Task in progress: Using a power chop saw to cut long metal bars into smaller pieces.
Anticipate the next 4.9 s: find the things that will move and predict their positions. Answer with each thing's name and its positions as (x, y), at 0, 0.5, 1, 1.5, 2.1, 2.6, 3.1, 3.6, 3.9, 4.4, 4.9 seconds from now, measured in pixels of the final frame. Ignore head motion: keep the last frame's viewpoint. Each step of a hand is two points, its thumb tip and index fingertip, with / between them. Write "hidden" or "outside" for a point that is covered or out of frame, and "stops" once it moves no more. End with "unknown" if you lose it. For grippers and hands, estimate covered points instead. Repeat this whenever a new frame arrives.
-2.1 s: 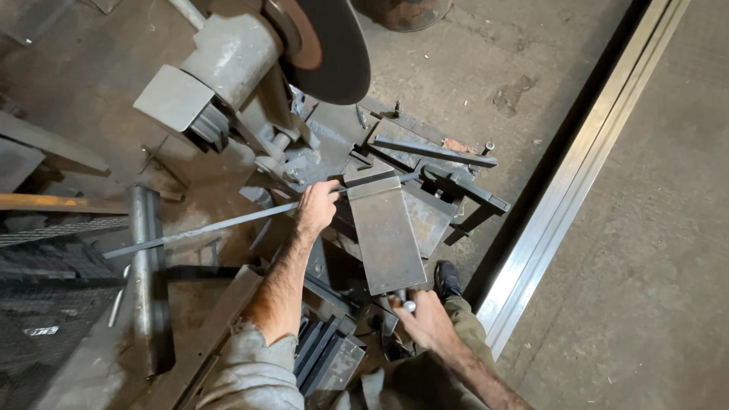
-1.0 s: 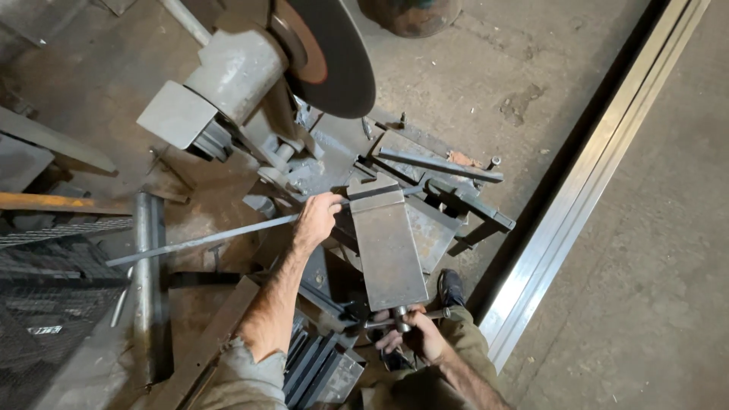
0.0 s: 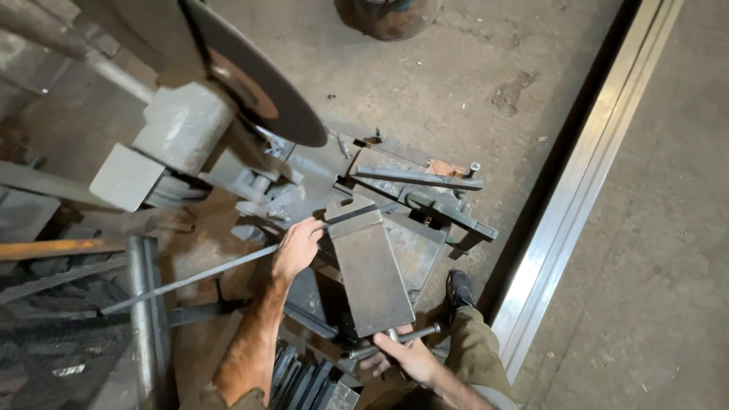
right hand: (381, 337)/(364, 343) (375, 342)/(392, 340) (392, 354)/(395, 331) (383, 352)/(405, 347) (384, 353)/(396, 333) (397, 341)/(393, 328) (400, 342)/(397, 331) (383, 362)/(378, 344) (374, 359)/(380, 347) (401, 339)/(398, 336) (402, 375)/(402, 335)

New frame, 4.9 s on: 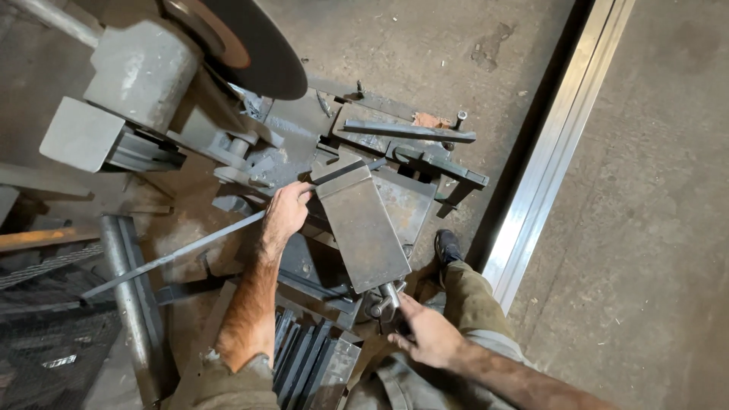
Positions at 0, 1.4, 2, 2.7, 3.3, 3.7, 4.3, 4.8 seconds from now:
long thin metal bar: (237, 225) (241, 225) (242, 223) (253, 216) (260, 211) (264, 203) (268, 195) (266, 195)
steel vise T-handle: (390, 298) (395, 293) (402, 296) (410, 284) (412, 282) (405, 286) (366, 331) (386, 300)
right hand: (399, 333)/(397, 295) (391, 291)/(389, 294) (392, 297)/(390, 296) (395, 295)/(393, 292) (398, 289)/(387, 296) (384, 296)/(378, 305) (362, 335)/(349, 337) (374, 319)/(376, 321)

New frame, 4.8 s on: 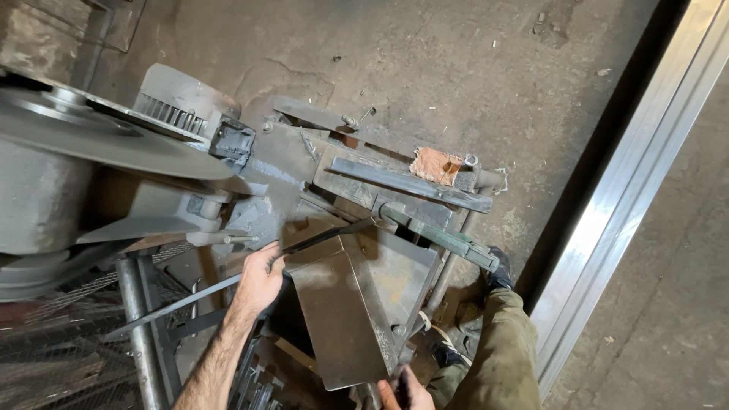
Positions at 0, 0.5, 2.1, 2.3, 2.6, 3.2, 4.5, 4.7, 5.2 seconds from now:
long thin metal bar: (239, 278) (242, 275) (250, 276) (248, 275) (250, 274) (245, 274) (230, 286) (212, 292) (212, 292)
steel vise T-handle: (374, 397) (377, 389) (389, 388) (389, 388) (389, 388) (390, 379) (381, 380) (386, 367) (381, 368)
left hand: (280, 258)/(292, 243) (280, 258)/(292, 241) (295, 253)/(294, 244) (297, 254)/(297, 244) (296, 251)/(293, 241) (297, 248)/(298, 240) (291, 263)/(290, 253) (306, 319)/(306, 314) (342, 343)/(344, 354)
right hand: (382, 384)/(385, 382) (401, 382)/(394, 371) unknown

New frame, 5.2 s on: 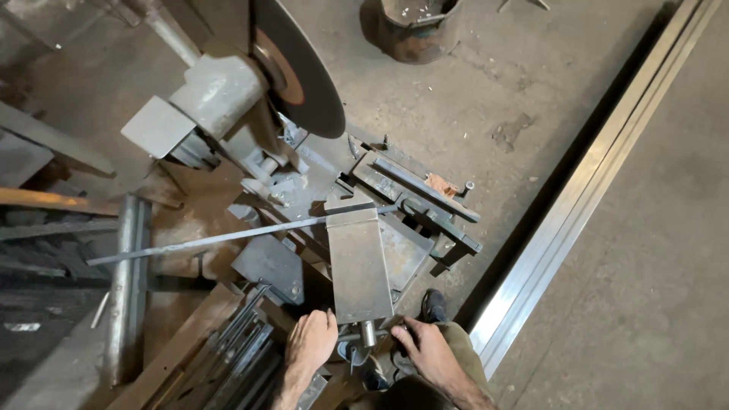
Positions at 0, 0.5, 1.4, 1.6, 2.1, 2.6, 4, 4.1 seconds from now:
steel vise T-handle: (368, 335) (365, 326) (367, 333) (363, 329) (359, 325) (355, 328) (374, 320) (374, 320)
short dark metal bar: (425, 189) (425, 189) (462, 285) (420, 339) (380, 332) (376, 314) (533, 168) (548, 144)
left hand: (334, 314)/(327, 327) (331, 308)/(325, 324) (293, 324)/(296, 340) (293, 322)/(309, 321) (289, 317)/(314, 322) (284, 329)/(316, 314) (367, 369)/(365, 374) (375, 369)/(369, 366)
right hand: (393, 328)/(400, 327) (406, 309)/(414, 300) (481, 289)/(500, 286) (441, 333)/(432, 319) (403, 337)/(402, 317) (398, 331)/(404, 315) (558, 174)/(553, 159) (572, 154)/(568, 138)

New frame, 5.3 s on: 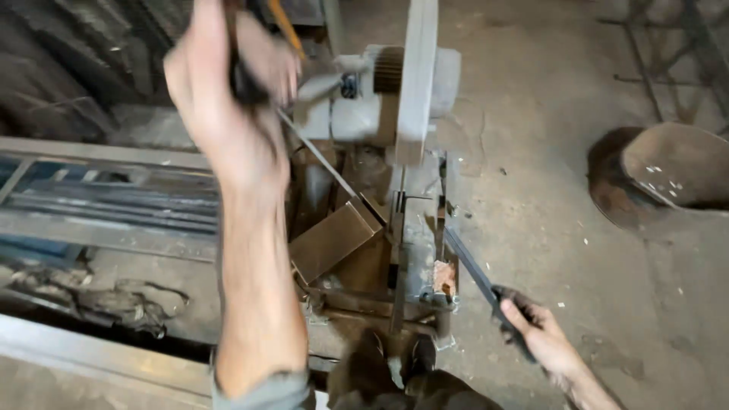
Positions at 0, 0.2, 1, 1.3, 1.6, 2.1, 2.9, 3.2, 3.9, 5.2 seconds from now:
short dark metal bar: (487, 292) (469, 294) (444, 316) (426, 302) (418, 293) (418, 292) (418, 296) stops
chop saw head with cutting disc and lever: (399, 91) (392, 120) (383, 159) (378, 159) (380, 161) (382, 162) (388, 169) (386, 166) (389, 167) (393, 165)
left hand: (204, 26)/(267, 91) (176, 157)/(247, 204) (279, 282)/(290, 245) (288, 283)/(284, 249) (301, 281)/(288, 266) (302, 283)/(286, 272) (317, 287)/(303, 282) (316, 284)/(300, 276) (320, 281)/(300, 273) (327, 282)/(307, 282)
right hand: (506, 300)/(496, 290) (479, 300)/(469, 297) (442, 325)/(442, 301) (427, 307)/(426, 288) (416, 303)/(417, 286) (418, 302)/(417, 286) (420, 302)/(415, 292) (421, 298)/(416, 290) (416, 304)/(419, 288) (396, 327)/(415, 281)

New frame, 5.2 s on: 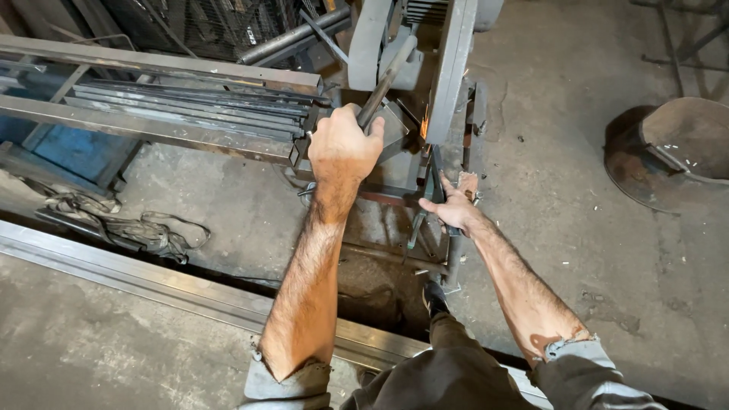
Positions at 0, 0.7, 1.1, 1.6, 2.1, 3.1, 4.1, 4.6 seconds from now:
chop saw head with cutting disc and lever: (435, 57) (431, 67) (430, 72) (429, 75) (425, 77) (417, 84) (424, 82) (424, 82)
left hand: (381, 121)/(361, 125) (379, 122)/(354, 116) (378, 124)/(352, 111) (380, 118)/(354, 110) (383, 121)/(361, 121) (388, 119)/(367, 126) stops

